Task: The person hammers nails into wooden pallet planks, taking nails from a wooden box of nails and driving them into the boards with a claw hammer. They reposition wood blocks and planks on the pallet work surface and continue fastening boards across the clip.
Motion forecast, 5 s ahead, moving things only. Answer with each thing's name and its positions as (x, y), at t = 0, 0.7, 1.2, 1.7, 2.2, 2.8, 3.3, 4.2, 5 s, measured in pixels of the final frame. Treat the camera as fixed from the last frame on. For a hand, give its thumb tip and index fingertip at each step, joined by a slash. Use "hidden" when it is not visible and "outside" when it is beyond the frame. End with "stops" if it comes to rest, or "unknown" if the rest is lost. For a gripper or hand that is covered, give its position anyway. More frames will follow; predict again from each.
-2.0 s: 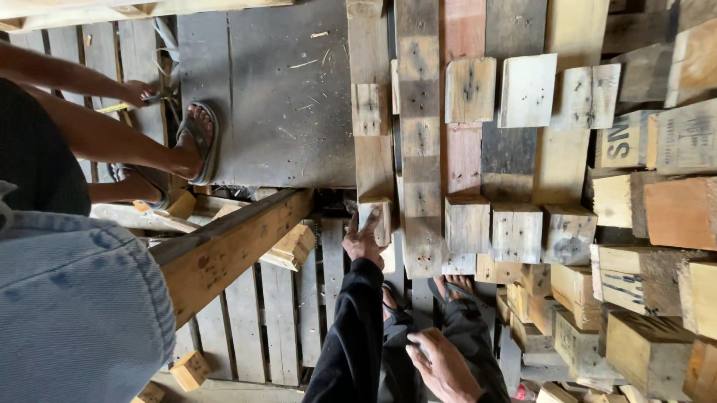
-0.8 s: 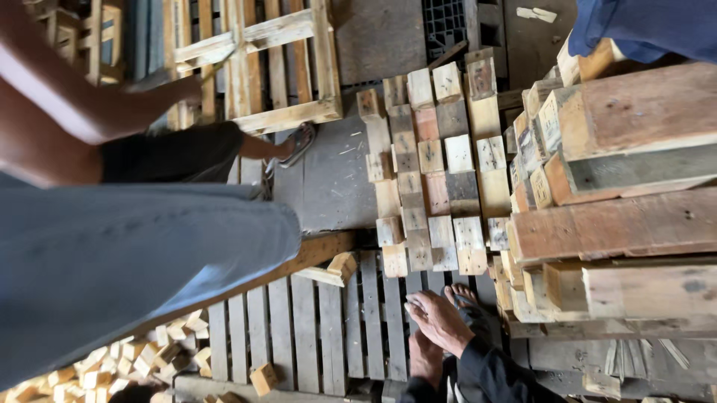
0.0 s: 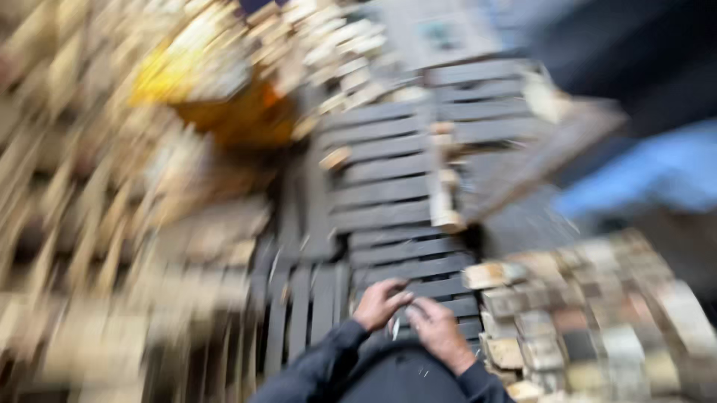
left hand: (414, 293)/(410, 278) outside outside outside outside outside outside outside outside
right hand: (408, 309)/(406, 299) (364, 358)/(362, 352) (289, 381)/(292, 379) outside outside outside outside outside outside

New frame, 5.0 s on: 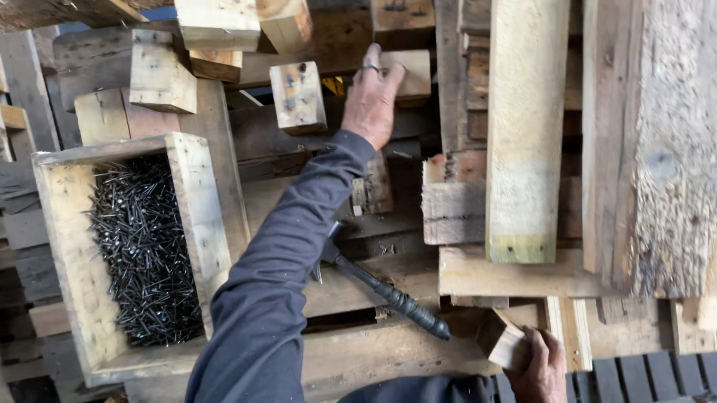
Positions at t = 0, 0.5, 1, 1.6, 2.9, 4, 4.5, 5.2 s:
brown-sided wood block: (506, 340) (504, 337) (515, 339) (468, 333) (483, 348) (529, 336) (522, 330) (510, 344)
pale yellow wood block: (406, 76) (343, 266) (477, 348) (437, 356) outside stops
weathered grainy wood block: (372, 186) (372, 186) hidden hidden (400, 327) (470, 337) (466, 330) (464, 351)
left hand: (401, 68)/(373, 33) (319, 294)/(279, 223) (449, 358)/(452, 312) (411, 360)/(416, 315) (376, 346)/(383, 295) (458, 363)/(445, 313) (451, 362)/(440, 309) (450, 379)/(440, 330)
right hand: (504, 351)/(529, 321) (501, 352)/(520, 321) (526, 358)/(518, 320) (485, 348)/(466, 314) (499, 351)/(485, 321) (532, 363)/(533, 309) (535, 351)/(524, 308) (526, 365)/(512, 320)

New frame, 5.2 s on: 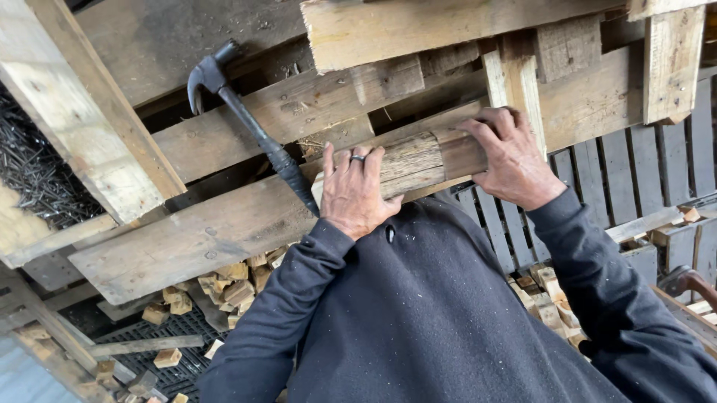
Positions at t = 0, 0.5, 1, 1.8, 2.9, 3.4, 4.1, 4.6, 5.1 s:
brown-sided wood block: (464, 150) (462, 155) (450, 145) (458, 147) (647, 110) (645, 101) (645, 101) (645, 101) hidden
pale yellow wood block: (323, 190) (323, 190) (323, 190) (345, 187) (339, 184) (339, 184) (332, 190) (320, 211) hidden
weathered grainy wood block: (408, 165) (404, 166) (404, 166) (404, 166) (468, 146) (467, 146) (467, 146) (467, 146) hidden
pale plank with greenish end: outside outside outside outside outside outside outside outside (592, 163)
left hand: (400, 199)/(378, 148) (376, 227)/(325, 158) (327, 222)/(306, 173) (379, 206)/(360, 153) (489, 167)/(479, 113) (483, 173)/(470, 104) (374, 203)/(327, 144) outside (494, 254)/(532, 169)
right hand: (484, 171)/(464, 122) (481, 173)/(458, 126) (487, 172)/(463, 128) (474, 170)/(458, 129) (608, 125)/(611, 68) (613, 124)/(638, 42) outside (441, 140)/(436, 11) outside/(618, 155)

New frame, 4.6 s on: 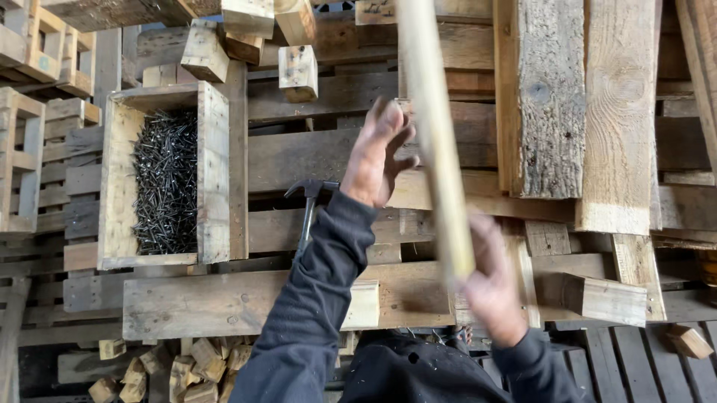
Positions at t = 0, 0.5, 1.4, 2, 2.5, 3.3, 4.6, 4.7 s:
pale plank with greenish end: (435, 134) (558, 333) (481, 315) (496, 316) (495, 317) (503, 317) (395, 295) (395, 295)
left hand: (398, 111)/(386, 92) (482, 394)/(511, 320) (526, 368)/(537, 296) (566, 342)/(591, 284) (570, 343)/(596, 287) (608, 322)/(603, 280) (141, 267)/(133, 254) (117, 239)/(104, 230)
right hand: (451, 279)/(458, 210) (671, 383)/(586, 339) (584, 343)/(588, 297) (571, 329)/(579, 291) (574, 329)/(583, 293) (567, 330)/(589, 280) (223, 248)/(208, 246) (186, 232)/(176, 229)

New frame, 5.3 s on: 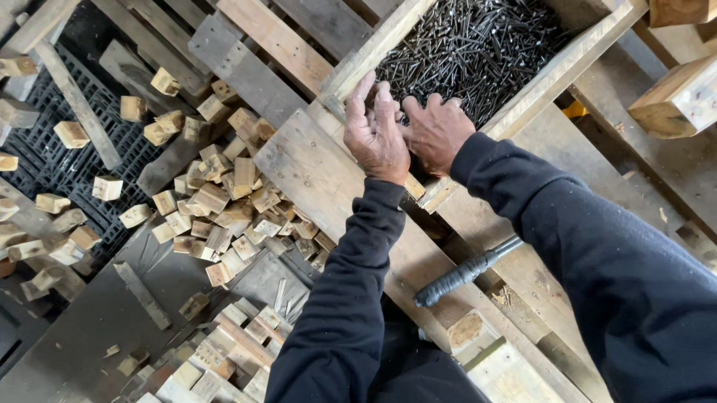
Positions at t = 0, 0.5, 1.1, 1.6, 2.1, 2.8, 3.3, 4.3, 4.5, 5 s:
claw hammer: (493, 255) (493, 255) (493, 255) (493, 255) (493, 255) (491, 258) (497, 258) outside outside outside
handful of nails: hidden (430, 104) (442, 83) (397, 100) (407, 131) (444, 253) (387, 366) outside outside outside
left hand: (384, 89)/(373, 70) (394, 77)/(385, 58) (425, 36)/(462, 55) (378, 32)/(390, 57) (391, 75)/(418, 86) (456, 228)/(462, 233) (383, 368)/(383, 368) outside outside outside
right hand: (420, 143)/(408, 121) (433, 107)/(443, 106) (448, 74)/(440, 51) (435, 112)/(446, 104) (482, 89)/(487, 81) (491, 257)/(495, 288) (498, 246)/(481, 254) outside outside outside

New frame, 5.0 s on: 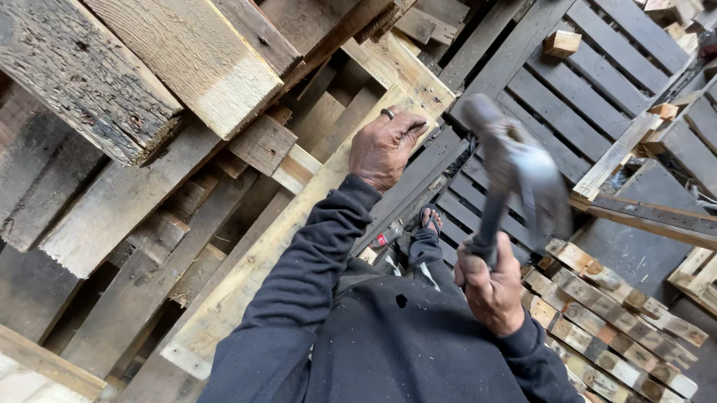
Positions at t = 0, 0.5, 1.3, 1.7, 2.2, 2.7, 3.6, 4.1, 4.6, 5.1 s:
claw hammer: (495, 201) (477, 190) outside outside (497, 167) (451, 179) (629, 309) (630, 278) (680, 252) (642, 256)
handful of nails: (381, 113) (371, 105) (354, 99) (354, 101) (339, 106) (342, 117) (341, 118) (321, 121) (314, 121) (309, 122)
left hand: (423, 128)/(420, 120) (377, 100)/(376, 93) (360, 101)/(355, 80) (365, 96)/(365, 101) (351, 94)/(347, 105) (368, 106)/(364, 110) (351, 117)/(355, 101) (330, 116)/(333, 118) (320, 117)/(318, 107) (317, 114)/(322, 117)
right hand: (469, 256)/(468, 244) (474, 238)/(469, 241) (669, 291)/(632, 271) outside/(640, 283) (485, 234)/(482, 230) (451, 239)/(446, 241) (568, 344)/(514, 271) (608, 320)/(549, 254) outside/(656, 290) (564, 282)/(542, 230)

